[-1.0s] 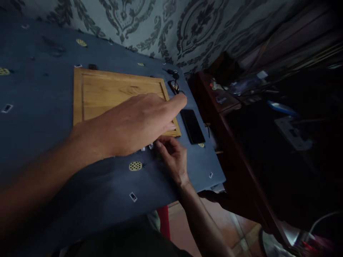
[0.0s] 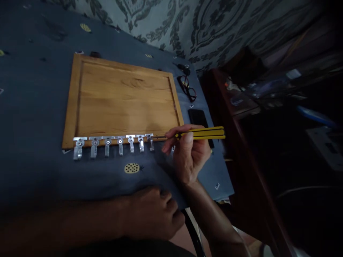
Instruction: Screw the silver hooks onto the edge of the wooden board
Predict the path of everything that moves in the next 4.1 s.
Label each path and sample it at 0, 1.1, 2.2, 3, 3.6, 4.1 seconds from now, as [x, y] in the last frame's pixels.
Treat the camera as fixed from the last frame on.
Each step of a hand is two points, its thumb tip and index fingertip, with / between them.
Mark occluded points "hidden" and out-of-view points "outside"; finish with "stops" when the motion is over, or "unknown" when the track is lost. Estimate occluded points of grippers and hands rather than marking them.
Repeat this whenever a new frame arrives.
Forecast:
yellow and black screwdriver: [192, 134] hidden hidden [181, 135] [180, 135] [175, 131]
left hand: [172, 219]/[167, 216] [172, 222]/[168, 216] [167, 215]/[170, 213] [168, 215]/[169, 213] [181, 200]/[175, 196] [164, 177]/[162, 156]

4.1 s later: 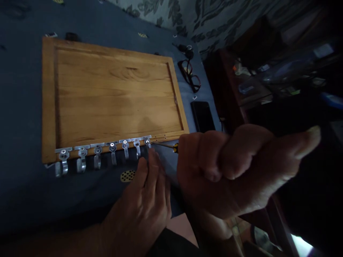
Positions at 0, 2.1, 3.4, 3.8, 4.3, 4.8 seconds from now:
yellow and black screwdriver: [177, 148] [178, 147] [170, 147] [173, 149] [179, 152] [179, 154]
left hand: [164, 190]/[162, 162] [160, 183]/[159, 167] [150, 162]/[150, 163] [146, 147]/[137, 142] [148, 145]/[140, 142] [151, 144]/[141, 145]

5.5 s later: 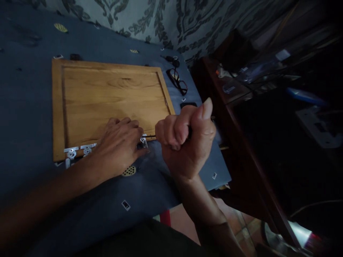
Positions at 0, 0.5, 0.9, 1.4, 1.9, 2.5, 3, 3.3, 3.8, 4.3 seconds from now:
yellow and black screwdriver: [158, 136] [166, 132] [159, 129] [157, 127] [147, 128] [159, 128] [153, 136] [148, 136] [154, 132] [162, 140]
left hand: [145, 141]/[138, 143] [144, 148]/[138, 143] [146, 148]/[138, 142] [147, 147]/[140, 142] [146, 146]/[145, 135] [144, 144]/[139, 142] [145, 147]/[141, 138] [146, 146]/[146, 136] [146, 146]/[142, 138] [148, 148]/[141, 139]
right hand: [207, 83]/[185, 147] [179, 89]/[164, 139] [166, 98]/[155, 125] [161, 89]/[150, 106] [131, 101]/[113, 106] [160, 89]/[155, 87] [151, 117]/[144, 136] [145, 137]/[159, 148] [184, 79]/[170, 142] unknown

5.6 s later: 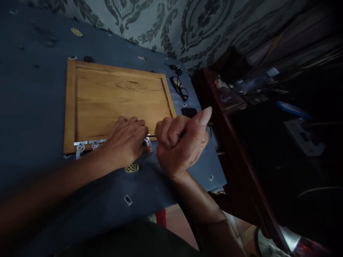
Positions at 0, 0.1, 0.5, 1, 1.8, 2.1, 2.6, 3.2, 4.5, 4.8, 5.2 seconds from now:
yellow and black screwdriver: [167, 133] [167, 134] [187, 130] [181, 133] [174, 134] [170, 131] [172, 124] [167, 125] [163, 127] stops
right hand: [215, 101]/[175, 142] [216, 106]/[173, 144] [263, 92]/[208, 142] [259, 97]/[199, 143] [237, 100]/[188, 144] [229, 98]/[181, 140] [183, 102]/[166, 110] [193, 81]/[171, 131] [188, 84]/[173, 131] [202, 84]/[175, 130] [204, 87]/[172, 132]

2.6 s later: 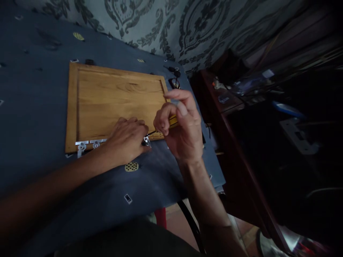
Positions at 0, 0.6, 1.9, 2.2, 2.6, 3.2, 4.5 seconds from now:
yellow and black screwdriver: [169, 123] [165, 124] [161, 126] [162, 127] [163, 128] [174, 129] [164, 132]
right hand: [178, 103]/[163, 110] [187, 84]/[169, 130] [182, 86]/[170, 130] [195, 86]/[172, 129] [197, 89]/[169, 131] [210, 89]/[181, 132] [166, 106]/[153, 137]

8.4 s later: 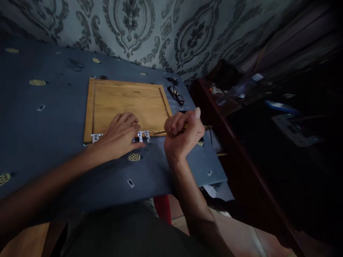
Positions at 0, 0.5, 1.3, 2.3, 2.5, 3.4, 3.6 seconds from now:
yellow and black screwdriver: [174, 129] [177, 130] [164, 125] [159, 120] [160, 120] [157, 121] [156, 120]
right hand: [205, 102]/[181, 132] [203, 104]/[182, 132] [181, 100]/[170, 130] [177, 93]/[167, 126] [181, 92]/[168, 126] [175, 93]/[165, 126] [177, 93]/[165, 126]

